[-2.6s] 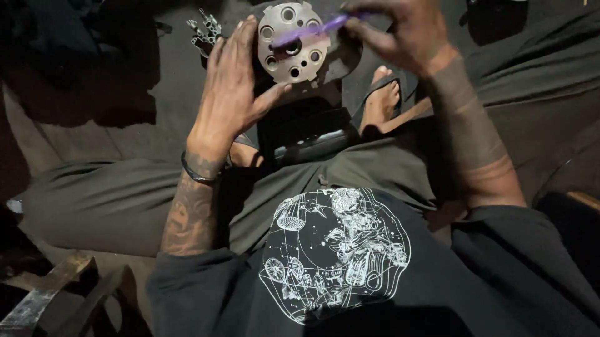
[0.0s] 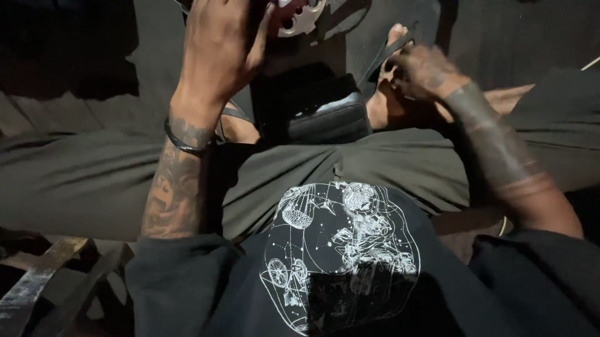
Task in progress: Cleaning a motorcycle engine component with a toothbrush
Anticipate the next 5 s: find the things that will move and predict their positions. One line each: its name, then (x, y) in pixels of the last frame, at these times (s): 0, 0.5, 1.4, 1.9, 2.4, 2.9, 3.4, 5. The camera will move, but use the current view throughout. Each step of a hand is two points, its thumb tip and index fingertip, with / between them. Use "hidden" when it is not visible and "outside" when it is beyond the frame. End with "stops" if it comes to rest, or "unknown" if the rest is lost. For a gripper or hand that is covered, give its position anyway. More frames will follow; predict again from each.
right hand: (402, 83)/(391, 61) (397, 70)/(393, 45) (391, 65)/(398, 35) (387, 69)/(392, 35) (388, 68)/(393, 36) (388, 64)/(396, 32) (399, 41)/(396, 29) outside

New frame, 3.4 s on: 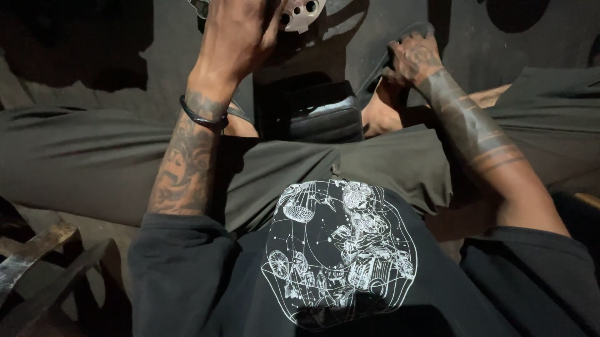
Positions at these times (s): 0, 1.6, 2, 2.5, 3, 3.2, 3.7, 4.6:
purple toothbrush: hidden outside outside (318, 13) outside outside (319, 1) outside
left hand: (283, 1)/outside (285, 9)/outside (280, 19)/outside (289, 49)/outside (290, 51)/outside (289, 46)/outside (289, 59)/outside (292, 55)/outside
right hand: (396, 53)/(393, 42) outside (339, 18)/outside (375, 28)/outside outside outside outside outside

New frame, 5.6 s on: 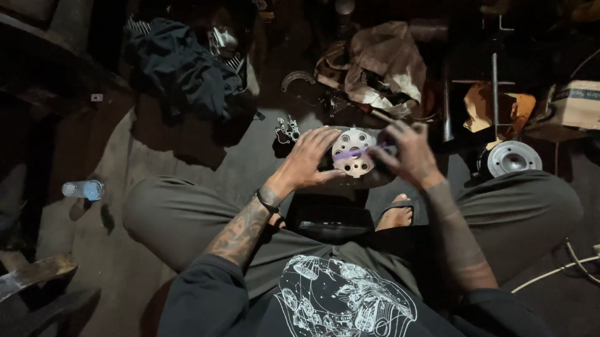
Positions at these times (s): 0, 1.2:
purple toothbrush: (361, 152) (378, 137)
right hand: (374, 145)/(385, 136) (393, 139)/(406, 130)

